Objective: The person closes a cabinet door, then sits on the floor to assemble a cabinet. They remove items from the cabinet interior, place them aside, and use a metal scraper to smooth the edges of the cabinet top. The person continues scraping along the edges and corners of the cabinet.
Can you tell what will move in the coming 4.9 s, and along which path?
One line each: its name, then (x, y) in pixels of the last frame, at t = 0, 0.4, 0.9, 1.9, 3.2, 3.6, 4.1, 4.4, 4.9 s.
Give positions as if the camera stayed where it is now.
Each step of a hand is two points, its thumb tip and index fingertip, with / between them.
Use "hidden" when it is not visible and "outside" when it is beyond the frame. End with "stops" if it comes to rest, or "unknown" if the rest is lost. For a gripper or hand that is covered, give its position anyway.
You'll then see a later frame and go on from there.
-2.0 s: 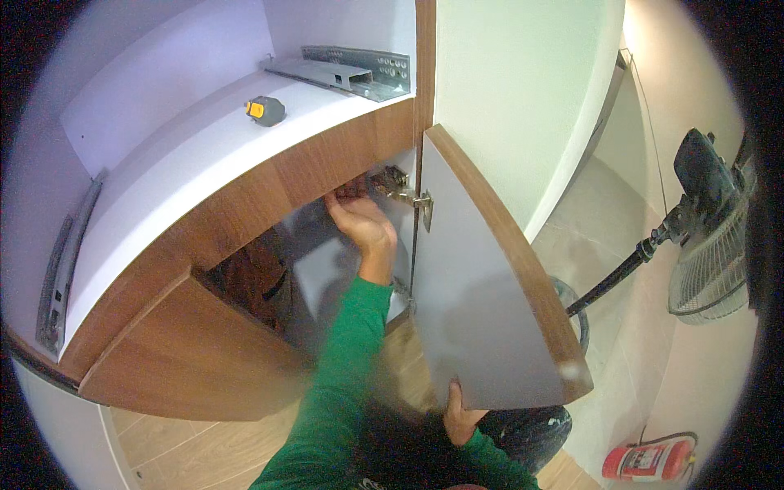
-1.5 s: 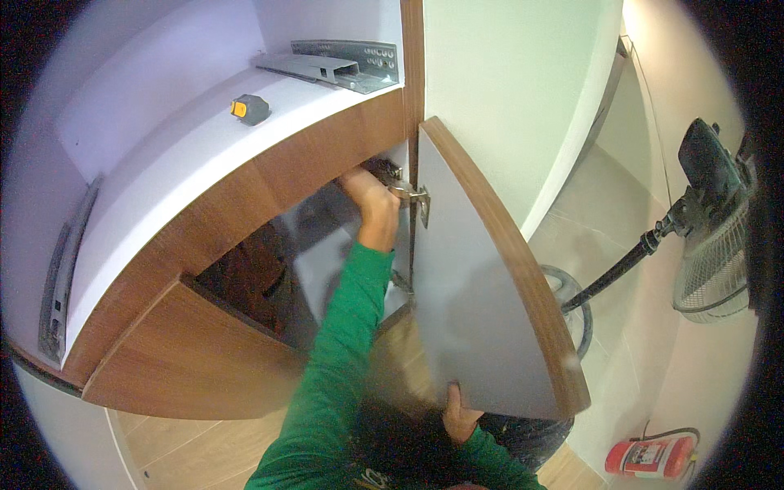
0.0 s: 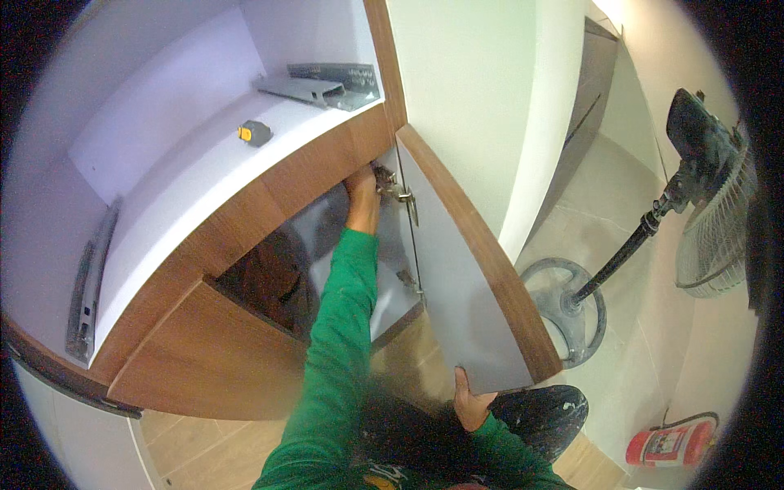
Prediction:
wooden cabinet door: (472, 272) (388, 276) (371, 269) (340, 267) (348, 281) (352, 273) stops
left hand: (349, 145)/(357, 142) (325, 238)/(319, 221) (372, 415)/(327, 351) (320, 344)/(305, 350) (306, 317)/(259, 303) (272, 284)/(229, 249) (275, 317)/(244, 280) (307, 434)/(285, 418) outside
right hand: (450, 373)/(467, 355) (426, 377)/(449, 348) (396, 386)/(426, 351) (412, 366)/(424, 348) (415, 357)/(419, 348) (418, 360)/(422, 353) (424, 360)/(428, 354) (426, 365)/(430, 362) (607, 377)/(615, 364)

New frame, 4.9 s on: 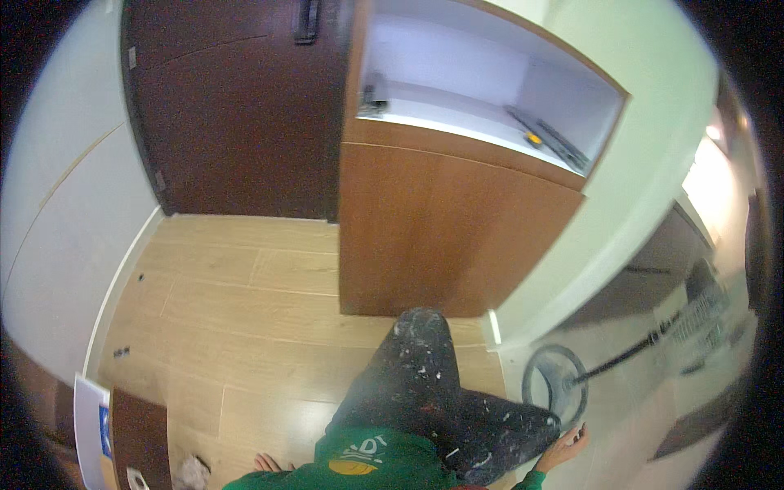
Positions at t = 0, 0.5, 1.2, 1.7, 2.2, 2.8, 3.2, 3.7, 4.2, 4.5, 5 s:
crumpled stained rag: (192, 472) (192, 472) (192, 472) (192, 472) (192, 472) (192, 472) (192, 472) (192, 472) (192, 472) (192, 472) (226, 483)
left hand: (277, 454)/(257, 443) (285, 455)/(262, 445) (301, 462)/(281, 452) outside/(313, 478) outside outside unknown

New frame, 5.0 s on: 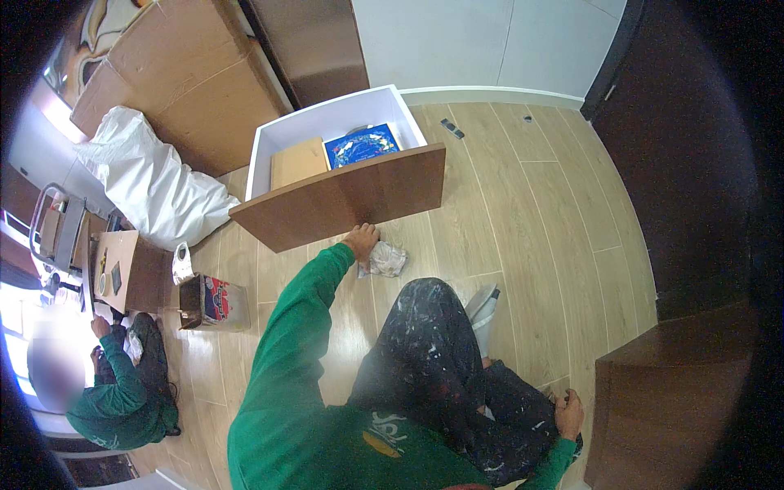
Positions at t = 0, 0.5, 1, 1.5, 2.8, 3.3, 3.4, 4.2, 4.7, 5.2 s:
crumpled stained rag: (385, 257) (385, 262) (385, 259) (383, 256) (244, 273) (232, 259) stops
wide metal scraper blade: hidden hidden hidden (360, 267) (360, 267) (364, 255) (365, 254) (232, 252) (240, 249) (240, 249)
left hand: (364, 270)/(376, 236) (367, 278)/(378, 243) (368, 275)/(374, 237) (367, 274)/(370, 236) (261, 284)/(253, 288) (284, 308)/(274, 302) (285, 309)/(276, 304) (285, 310)/(277, 304) (273, 303)/(267, 300) (248, 205)/(238, 206)
right hand: (558, 397)/(569, 390) (559, 398)/(571, 390) (561, 399)/(572, 391) (559, 398)/(570, 390) (506, 257)/(510, 249) (382, 268)/(379, 235) (382, 271)/(370, 233) (234, 246)/(238, 235) (428, 187)/(444, 182) (415, 154)/(430, 147)

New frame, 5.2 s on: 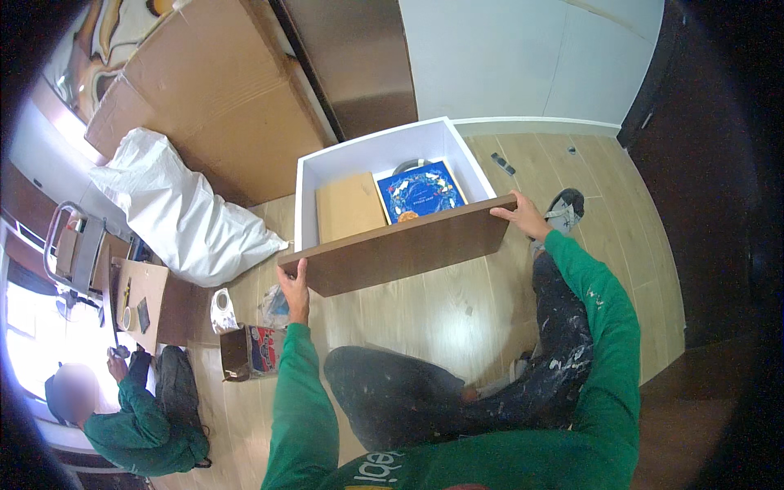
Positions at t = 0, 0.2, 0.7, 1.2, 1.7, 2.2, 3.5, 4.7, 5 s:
white drawer with wooden front: (392, 206) (392, 206) (406, 239) (414, 226) stops
wooden box with blue patterned lid: (420, 194) (420, 194) (420, 194) (420, 194) (450, 240) (449, 187) (499, 148) stops
brown cardboard box with green sticker: (350, 207) (350, 207) (350, 207) (350, 207) (350, 207) (350, 207) (369, 243) (368, 214) (437, 105)
left hand: (302, 260)/(288, 257) (302, 265)/(291, 260) (309, 312)/(296, 305) (289, 250)/(279, 240) (407, 219)/(397, 238) (372, 189)/(378, 205) (387, 208)/(367, 199) (338, 163)/(320, 155) (325, 157)/(306, 147)
right hand: (492, 211)/(503, 201) (494, 215)/(508, 206) (523, 273)/(538, 260) (474, 188)/(476, 204) (460, 208)/(461, 224) (480, 150)/(471, 167) (518, 137)/(512, 149) (370, 195)/(375, 199) (471, 93)/(463, 101)

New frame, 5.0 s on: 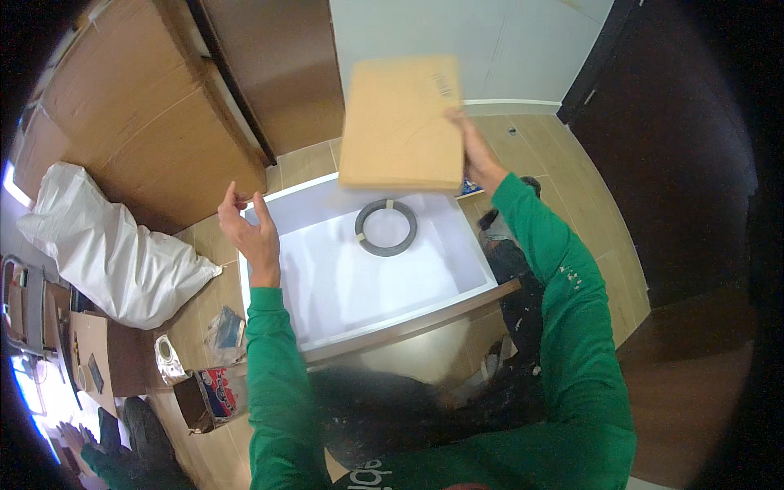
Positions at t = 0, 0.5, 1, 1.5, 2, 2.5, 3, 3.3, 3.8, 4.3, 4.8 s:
wooden box with blue patterned lid: (470, 186) (470, 186) (438, 164) (425, 159) (460, 97) (479, 125) (465, 128) stops
brown cardboard box with green sticker: (402, 125) (500, 141) (531, 149) (540, 162) (514, 155) (483, 176) (472, 160) (480, 161) (490, 177) (483, 181) (495, 166)
left hand: (258, 195)/(235, 184) (360, 204)/(356, 189) (457, 197)/(454, 183) (451, 171)/(449, 159) (495, 115)/(489, 104) (519, 155)/(515, 139) (243, 365)/(235, 355) (241, 407)/(232, 402) (311, 403)/(301, 400) stops
right hand: (447, 114)/(433, 119) (520, 142)/(508, 144) (541, 156)/(530, 158) (541, 166)/(541, 185) (519, 154)/(514, 157) (504, 161)/(496, 160) (493, 149)/(490, 155) (490, 152)/(489, 157) (505, 166)/(505, 175) (512, 173)/(525, 144) (510, 172)/(503, 139)

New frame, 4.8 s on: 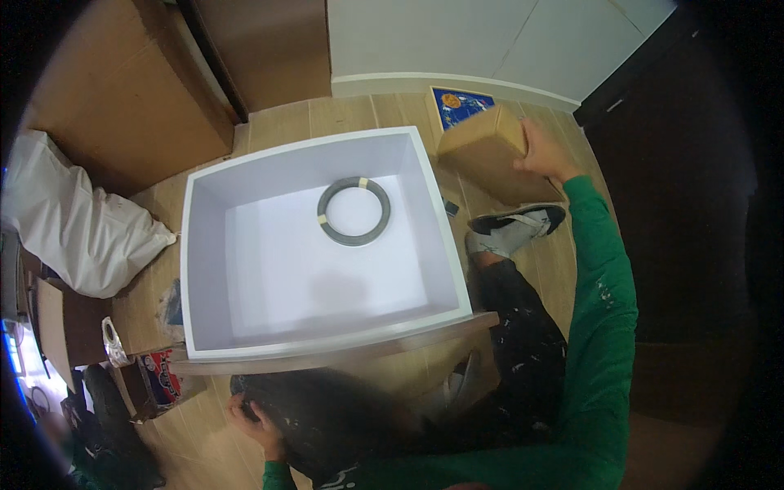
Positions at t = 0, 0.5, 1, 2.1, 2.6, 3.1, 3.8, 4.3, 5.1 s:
white drawer with wooden front: (321, 251) (321, 251) (321, 251) (321, 251) (321, 251) (321, 251) (315, 239) (307, 249) (296, 181)
brown cardboard box with green sticker: (496, 156) (466, 116) stops
gray coil of edge banding: (354, 212) (354, 212) (354, 212) (363, 198) (470, 83) (460, 117) (460, 117) (460, 117) hidden
narrow dark metal scraper: (450, 208) (450, 208) hidden (381, 220) (460, 106) (503, 185) (478, 297) (544, 269) (513, 84)
left hand: (252, 402)/(244, 397) (251, 404)/(243, 398) (253, 403)/(245, 396) (252, 404)/(247, 397) (254, 404)/(247, 397) (238, 391)/(223, 382) (218, 348)/(211, 332) (164, 319)/(170, 303) (109, 201)/(113, 223)
right hand: (514, 165)/(512, 126) (476, 135)/(479, 106) (448, 211)/(451, 196) (381, 226)/(385, 210) (469, 115)/(477, 100) (495, 184)/(487, 190) (469, 322)/(466, 297) (496, 249)/(490, 228) (467, 74)/(475, 95)

